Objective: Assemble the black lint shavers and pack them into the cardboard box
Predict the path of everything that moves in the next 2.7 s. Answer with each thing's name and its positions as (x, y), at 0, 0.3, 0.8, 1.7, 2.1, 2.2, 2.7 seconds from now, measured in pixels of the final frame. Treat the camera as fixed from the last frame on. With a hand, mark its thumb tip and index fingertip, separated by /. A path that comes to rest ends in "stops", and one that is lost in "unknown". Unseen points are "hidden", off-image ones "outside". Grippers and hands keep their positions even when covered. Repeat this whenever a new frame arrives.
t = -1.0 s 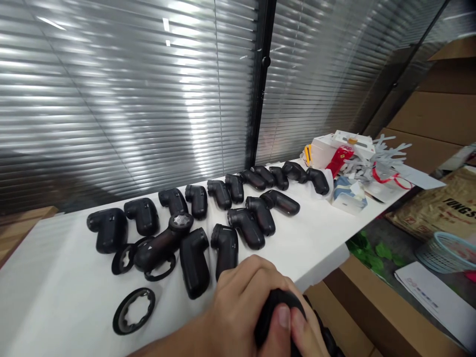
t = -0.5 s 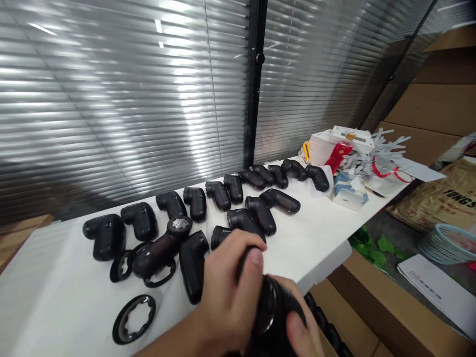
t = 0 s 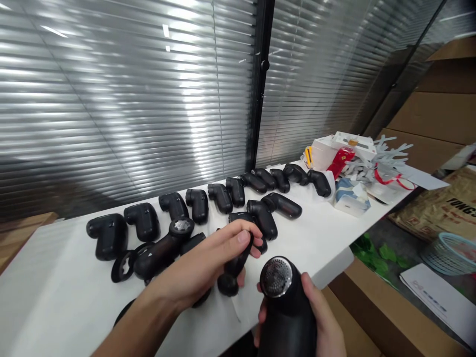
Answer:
black lint shaver: (293, 323) (294, 317) (283, 325) (271, 340) (276, 346) stops
black ring cap: (239, 254) (247, 242) (249, 265) (253, 288) (255, 292) stops
left hand: (251, 237)/(263, 240) (251, 232)/(264, 219) (257, 232)/(257, 257) (269, 258)/(245, 272) (271, 262)/(247, 275) (271, 261)/(247, 275) (271, 260)/(251, 276)

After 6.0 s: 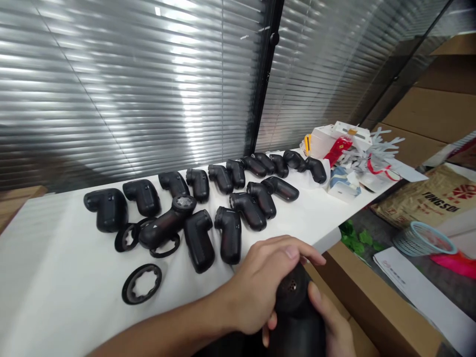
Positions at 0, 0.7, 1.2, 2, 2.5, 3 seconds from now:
black lint shaver: (297, 325) (300, 318) (302, 317) (314, 319) (314, 328) (291, 326)
black ring cap: (292, 288) (289, 273) (293, 275) hidden hidden (289, 284)
left hand: (295, 241)/(325, 266) (299, 241)/(312, 269) (294, 246)/(307, 267) (313, 295)/(343, 284) (304, 306)/(323, 279) (288, 236)/(318, 244)

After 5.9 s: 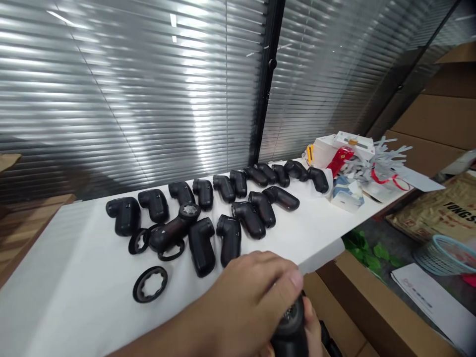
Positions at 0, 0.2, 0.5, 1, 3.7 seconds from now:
black lint shaver: (292, 339) (287, 324) (277, 311) (296, 318) hidden
black ring cap: (290, 315) (280, 279) (263, 260) (272, 271) hidden
left hand: (292, 269)/(305, 290) (302, 288)/(295, 268) (264, 233)/(276, 247) (275, 247)/(290, 266) (294, 284)/(311, 270)
right hand: (295, 297)/(253, 320) (289, 267)/(256, 291) (274, 259)/(247, 290) (282, 263)/(259, 310) (355, 247)/(351, 257)

